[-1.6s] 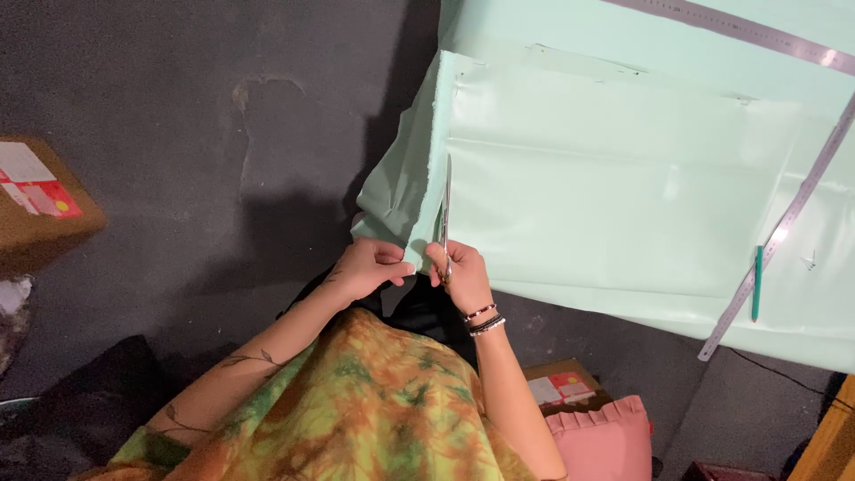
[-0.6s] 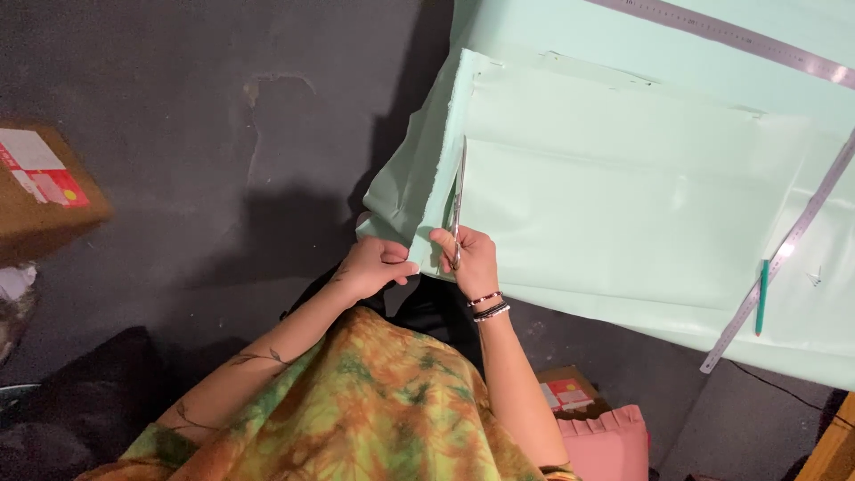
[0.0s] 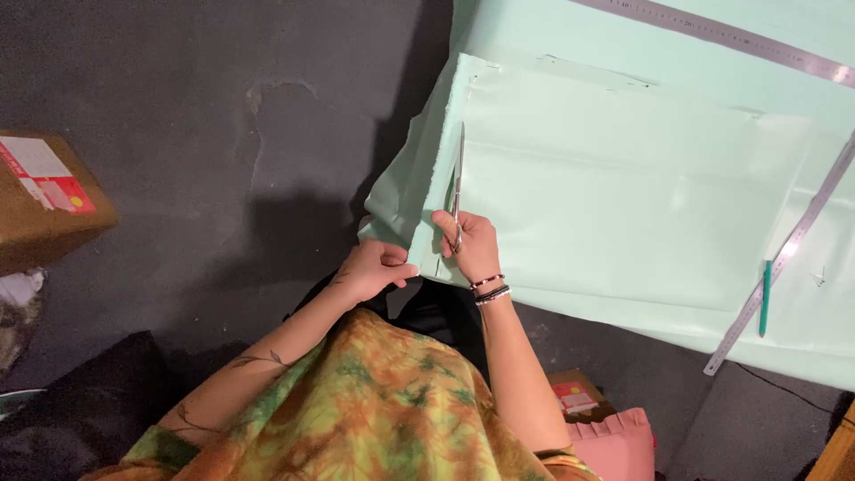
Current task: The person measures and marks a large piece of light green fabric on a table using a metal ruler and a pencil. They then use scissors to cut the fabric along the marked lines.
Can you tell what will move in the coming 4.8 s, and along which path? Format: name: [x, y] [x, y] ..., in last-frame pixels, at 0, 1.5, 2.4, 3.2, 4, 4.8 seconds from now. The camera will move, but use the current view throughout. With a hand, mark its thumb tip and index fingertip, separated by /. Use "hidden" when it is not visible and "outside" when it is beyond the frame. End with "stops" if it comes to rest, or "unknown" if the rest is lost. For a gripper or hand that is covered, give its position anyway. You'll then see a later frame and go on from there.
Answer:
metal scissors: [458, 191] [460, 154] [461, 138] [461, 136] [499, 68] [579, 190]
narrow light green fabric strip: [442, 163] [438, 168] [436, 169] [434, 171] [396, 222] [563, 251]
left hand: [413, 270]/[403, 258] [414, 270]/[401, 258] [415, 275]/[402, 261] [415, 274]/[402, 258] [407, 275]/[396, 253] [588, 246]/[585, 229]
right hand: [431, 207]/[446, 247] [435, 170]/[449, 212] [437, 149]/[449, 193] [434, 142]/[449, 184] [482, 81]/[479, 136] [534, 280]/[547, 232]

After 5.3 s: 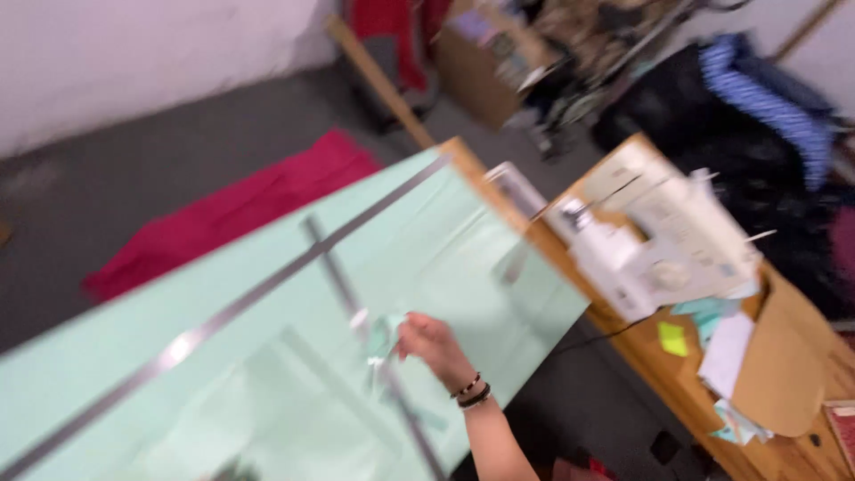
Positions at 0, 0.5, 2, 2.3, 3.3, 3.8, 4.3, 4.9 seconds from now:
right hand: [401, 330]/[401, 350] [466, 223]/[472, 213] outside outside outside outside outside outside

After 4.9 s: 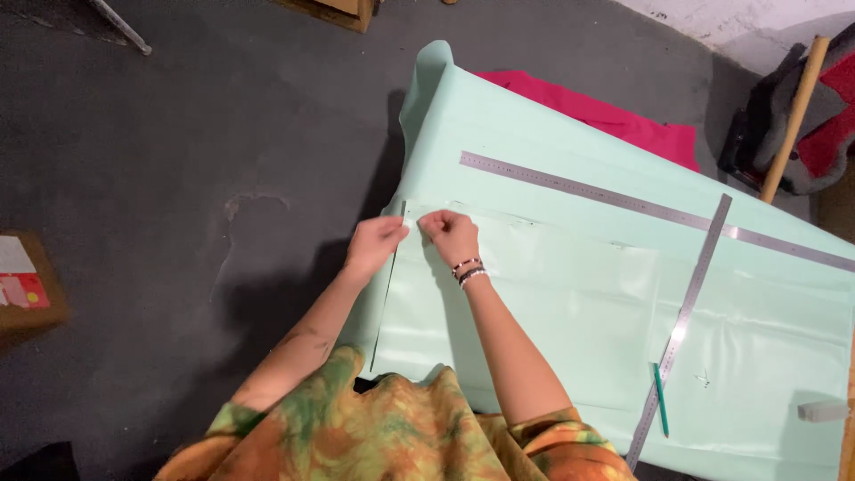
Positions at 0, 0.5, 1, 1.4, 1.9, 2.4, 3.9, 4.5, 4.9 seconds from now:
green pencil: [661, 400] [661, 400] [661, 400] [661, 400] [661, 400] [661, 400] [661, 400] [653, 383] [688, 374]
bunch of sewing pins: [403, 230] [409, 226] [430, 233] [519, 318] [671, 391] [720, 400] [666, 412] [663, 381] [651, 371]
left hand: [407, 230]/[401, 222] [413, 226]/[411, 217] [433, 228]/[439, 225] [520, 312]/[518, 309] [675, 390]/[669, 385] [727, 406]/[719, 404] [675, 417]/[662, 408] [667, 385]/[661, 382] [654, 376]/[648, 373]
right hand: [423, 223]/[425, 223] [414, 214]/[415, 216] [447, 224]/[449, 221] [547, 305]/[547, 295] [672, 378]/[684, 363] [682, 376]/[687, 383] [689, 402]/[701, 380] [648, 390]/[664, 376] [686, 375]/[680, 370]

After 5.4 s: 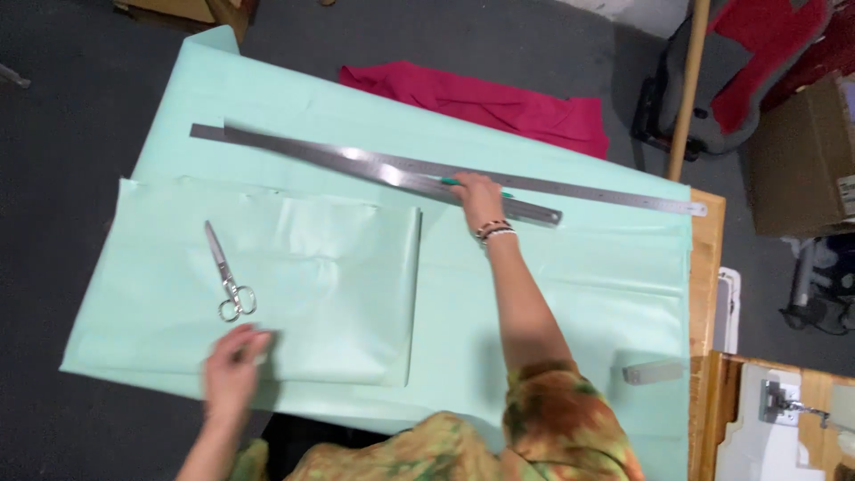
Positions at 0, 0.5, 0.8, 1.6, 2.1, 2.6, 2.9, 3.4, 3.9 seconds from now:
metal scissors: [227, 275] [227, 275] [227, 275] [227, 275] [446, 312] outside [744, 447] [591, 327] [586, 329]
folded light green fabric piece: [254, 281] [254, 281] [259, 282] [255, 276] [274, 266] [487, 298] [447, 295] stops
green pencil: [474, 188] [623, 289] [657, 378] [281, 275] [481, 365] outside [730, 451] [606, 347] [613, 343]
small clear plastic box: [653, 373] [653, 373] [651, 360] [306, 159] stops
bunch of sewing pins: [263, 334] [171, 334] [118, 333] [129, 332] [218, 289] [714, 397] [650, 407] [472, 342] [499, 353]
left hand: [263, 338]/[261, 337] [111, 337]/[121, 346] [127, 333]/[116, 337] [138, 336]/[140, 332] [228, 302]/[228, 311] [715, 407]/[712, 402] [653, 411]/[653, 406] [478, 343]/[474, 347] [500, 357]/[498, 363]
right hand: [453, 188]/[453, 180] [601, 283]/[623, 279] [632, 367]/[661, 381] [223, 275]/[251, 253] [435, 305]/[435, 302] [760, 456]/[737, 442] [728, 434]/[710, 429] [590, 337]/[587, 326] [607, 341]/[599, 328]

